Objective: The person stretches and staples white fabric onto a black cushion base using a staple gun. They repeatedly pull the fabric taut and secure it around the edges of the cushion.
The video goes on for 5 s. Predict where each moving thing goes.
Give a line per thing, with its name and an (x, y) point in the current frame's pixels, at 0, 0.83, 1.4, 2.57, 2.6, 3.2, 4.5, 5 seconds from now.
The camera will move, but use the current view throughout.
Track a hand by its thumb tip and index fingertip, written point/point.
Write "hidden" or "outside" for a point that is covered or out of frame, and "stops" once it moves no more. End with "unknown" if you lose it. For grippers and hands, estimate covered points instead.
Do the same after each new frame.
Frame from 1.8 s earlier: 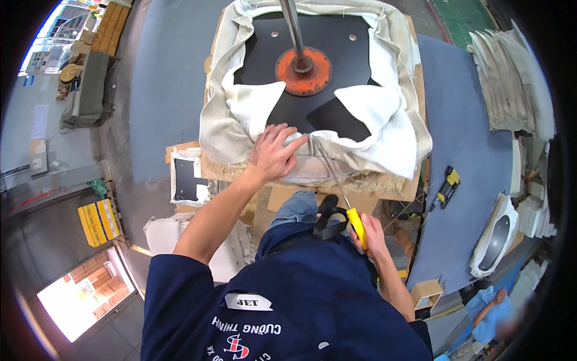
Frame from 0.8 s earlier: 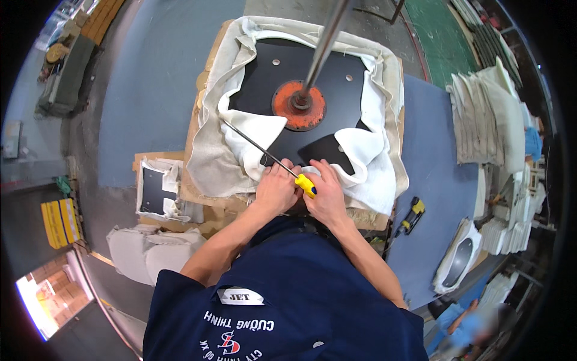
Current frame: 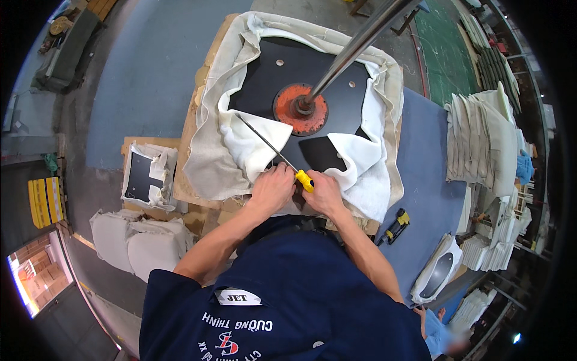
yellow-handled long screwdriver: (288, 164) (354, 168) (333, 156) (364, 257) (363, 255) (356, 245) (378, 234) (349, 241)
black cushion base with white fabric: (298, 116) (292, 113) (281, 121) (314, 128) (315, 128) (317, 134) (297, 129) (307, 126)
left hand: (291, 186)/(288, 174) (285, 212)/(292, 208) (277, 200)/(283, 193) (342, 171)/(333, 147) (341, 177)/(333, 154) (335, 192)/(326, 174) (209, 153)/(192, 142) (215, 138)/(196, 123)
right hand: (304, 190)/(307, 178) (311, 179)/(320, 166) (298, 169)/(302, 162) (355, 264)/(361, 253) (353, 265)/(361, 253) (355, 266)/(363, 254) (386, 253)/(386, 239) (361, 257)/(351, 250)

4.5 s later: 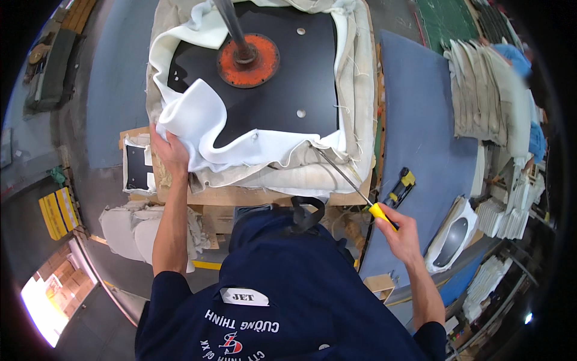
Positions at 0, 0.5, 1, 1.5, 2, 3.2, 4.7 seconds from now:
yellow-handled long screwdriver: (365, 199) (335, 207) (332, 207) (328, 209) (330, 209) (361, 210) (297, 189)
black cushion base with white fabric: (260, 88) (265, 83) (268, 81) (267, 82) (265, 83) (271, 84) (234, 99)
left hand: (169, 132)/(153, 126) (166, 116)/(146, 107) (293, 140)/(293, 116) (295, 139)/(295, 117) (295, 139)/(295, 115) (234, 186)/(229, 175) (247, 135)/(241, 108)
right hand: (375, 222)/(376, 204) (350, 226)/(339, 218) (339, 235)/(344, 220) (332, 237)/(340, 225) (343, 225)/(327, 230) (363, 231)/(369, 219) (330, 228)/(314, 203)

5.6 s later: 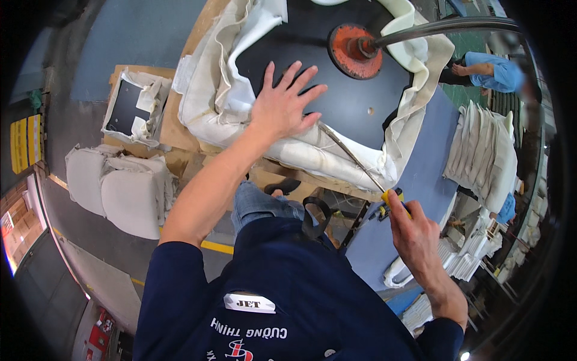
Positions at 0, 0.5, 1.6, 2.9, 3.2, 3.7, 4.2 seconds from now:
yellow-handled long screwdriver: (371, 178) (338, 185) (378, 205) (337, 151) (412, 174) (379, 181) (379, 170)
black cushion base with white fabric: (320, 81) (322, 76) (327, 73) (338, 72) (341, 78) (340, 70) (338, 70)
left hand: (316, 114)/(324, 86) (312, 110)/(320, 83) (315, 122)/(321, 95) (305, 163)/(302, 161) (289, 124)/(283, 114) (317, 136)/(315, 122) (305, 123)/(299, 113)
right hand: (396, 218)/(391, 192) (343, 220)/(350, 202) (374, 212)/(363, 213) (347, 181)/(351, 165) (405, 199)/(413, 185) (387, 205)/(391, 188) (400, 192)/(392, 179)

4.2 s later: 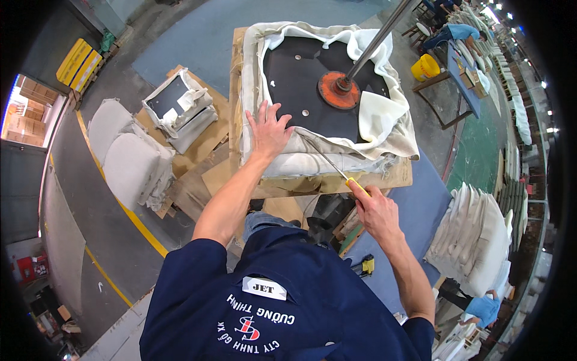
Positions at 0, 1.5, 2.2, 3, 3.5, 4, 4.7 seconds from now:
yellow-handled long screwdriver: (340, 172) (317, 182) (314, 182) (357, 253) (360, 245) (351, 202) (353, 175)
black cushion base with white fabric: (325, 95) (325, 93) (327, 94) (332, 94) (333, 94) (336, 98) (319, 90)
left hand: (291, 129)/(289, 119) (281, 131)/(281, 105) (277, 127)/(277, 107) (323, 152)/(328, 128) (334, 152)/(323, 142) (316, 163)/(321, 146) (289, 134)/(286, 130)
right hand: (360, 203)/(351, 183) (323, 210)/(329, 192) (330, 199)/(313, 201) (356, 254)/(348, 251) (348, 261)/(344, 264) (335, 218)/(343, 208) (304, 140)/(308, 133)

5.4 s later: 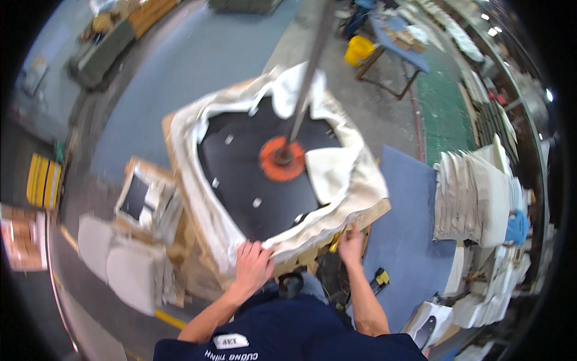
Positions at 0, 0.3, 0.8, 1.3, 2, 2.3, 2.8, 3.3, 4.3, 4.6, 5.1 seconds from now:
yellow-handled long screwdriver: (336, 241) (342, 229) (385, 283) (300, 243) (318, 224) (368, 218) (366, 232) (359, 153) (366, 148) stops
black cushion base with white fabric: (270, 170) (281, 166) (268, 174) (261, 182) (261, 182) (272, 184) (275, 174) (268, 169) (279, 173) (285, 168) (291, 171)
left hand: (271, 260)/(272, 251) (257, 241)/(257, 225) (243, 243)/(239, 244) (267, 248)/(263, 252) (288, 251)/(287, 254) (247, 231)/(246, 221) (233, 218)/(234, 227) (236, 219)/(232, 229) (246, 230)/(250, 223) (252, 238)/(253, 230) (285, 238)/(284, 232)
right hand: (344, 233)/(353, 222) (337, 239)/(345, 226) (393, 269)/(387, 266) (277, 239)/(273, 230) (296, 221)/(296, 213) (357, 219)/(354, 215) (358, 243)/(364, 235) (346, 161)/(351, 147) (362, 286)/(364, 285) (369, 280)/(381, 283) (362, 286)/(377, 281)

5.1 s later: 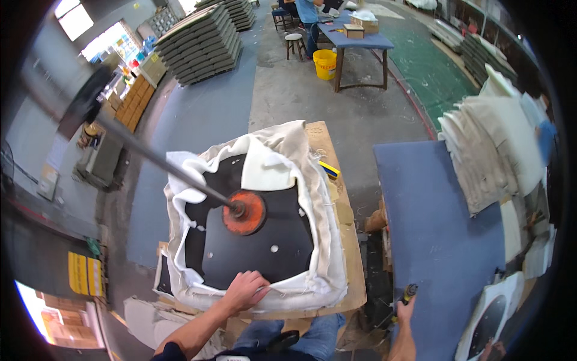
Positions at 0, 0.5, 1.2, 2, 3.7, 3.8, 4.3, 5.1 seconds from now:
yellow and black staple gun: (408, 298) (339, 325) (320, 313) (307, 303) (302, 307) (301, 309) (305, 313) (274, 304)
black cushion base with white fabric: (252, 226) (240, 230) (243, 233) (242, 235) (248, 237) (243, 241) stops
left hand: (269, 291)/(266, 286) (279, 291)/(275, 282) (290, 286)/(287, 278) (285, 275)/(282, 269) (250, 303)/(240, 298) (251, 302)/(242, 297) (254, 298)/(248, 295) (255, 294)/(251, 291)
right hand: (400, 301)/(416, 290) (320, 335)/(332, 319) (302, 319)/(307, 307) (291, 309)/(293, 303) (284, 320)/(285, 306) (287, 319)/(288, 308) (288, 320)/(291, 307) (257, 314)/(264, 301)

